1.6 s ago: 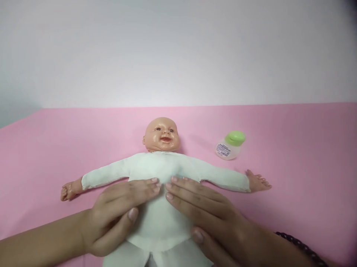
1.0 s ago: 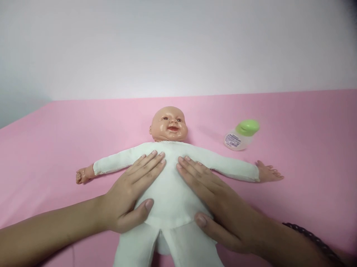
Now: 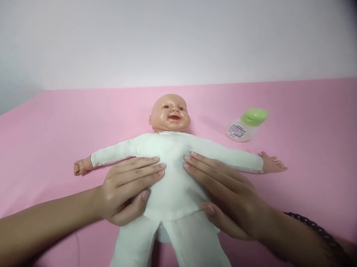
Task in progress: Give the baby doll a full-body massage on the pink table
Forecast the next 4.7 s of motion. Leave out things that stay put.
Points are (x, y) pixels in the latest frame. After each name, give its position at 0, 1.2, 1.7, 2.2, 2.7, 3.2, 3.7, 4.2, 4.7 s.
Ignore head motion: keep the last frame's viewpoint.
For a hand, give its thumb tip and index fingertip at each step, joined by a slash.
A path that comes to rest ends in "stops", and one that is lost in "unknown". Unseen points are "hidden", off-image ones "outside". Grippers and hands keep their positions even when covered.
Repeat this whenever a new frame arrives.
left hand: (144, 190)/(167, 175) (145, 202)/(165, 172) (146, 204)/(172, 179) (146, 199)/(165, 164) (147, 205)/(174, 180) (150, 202)/(166, 158) (148, 203)/(173, 178) (149, 198)/(167, 156) (144, 195)/(176, 186)
right hand: (202, 203)/(186, 167) (199, 216)/(189, 163) (197, 226)/(174, 172) (197, 209)/(185, 165) (199, 221)/(177, 171) (195, 195)/(185, 158) (204, 235)/(175, 180) (199, 226)/(185, 159) (204, 230)/(177, 180)

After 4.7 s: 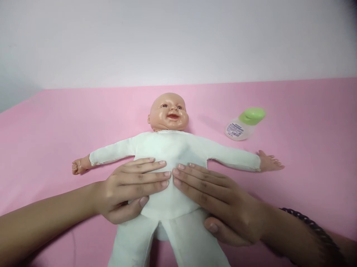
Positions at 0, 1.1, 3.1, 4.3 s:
left hand: (143, 194)/(174, 184) (148, 169)/(156, 138) (108, 131)/(99, 123) (139, 166)/(149, 168)
right hand: (202, 227)/(176, 178) (191, 182)/(188, 143) (246, 140)/(289, 118) (201, 183)/(190, 179)

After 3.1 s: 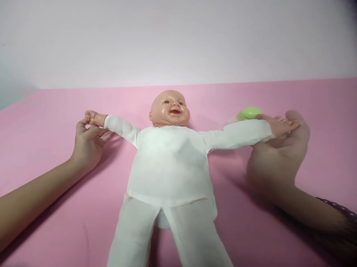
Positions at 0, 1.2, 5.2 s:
left hand: (108, 128)/(99, 121) (140, 162)/(150, 161) (123, 136)/(110, 115)
right hand: (241, 134)/(280, 112) (200, 176)/(190, 168) (224, 142)/(257, 113)

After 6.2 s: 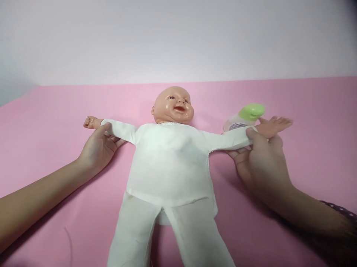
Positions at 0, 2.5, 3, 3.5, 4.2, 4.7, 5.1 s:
small clear bottle with green cap: (243, 119) (244, 117) (233, 111) stops
left hand: (113, 121)/(111, 126) (106, 119)/(103, 112) (115, 123)/(102, 127) (131, 153)/(133, 136) (111, 124)/(106, 117) (109, 118)/(109, 122) (136, 158)/(150, 154)

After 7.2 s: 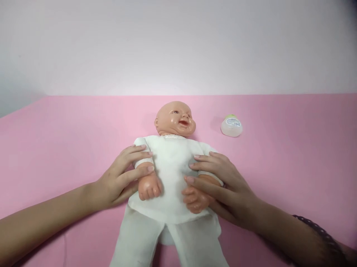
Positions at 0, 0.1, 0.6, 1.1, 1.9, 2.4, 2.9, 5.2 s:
left hand: (142, 179)/(153, 169) (142, 179)/(154, 169) (142, 178)/(153, 166) (108, 135)/(101, 131) (109, 134)/(110, 130) (108, 134)/(107, 134) stops
right hand: (202, 184)/(193, 175) (201, 186)/(189, 175) (202, 185)/(191, 172) (261, 141)/(267, 138) (252, 141)/(253, 140) (256, 142)/(259, 140) (251, 139)/(256, 139) (252, 143)/(257, 141)

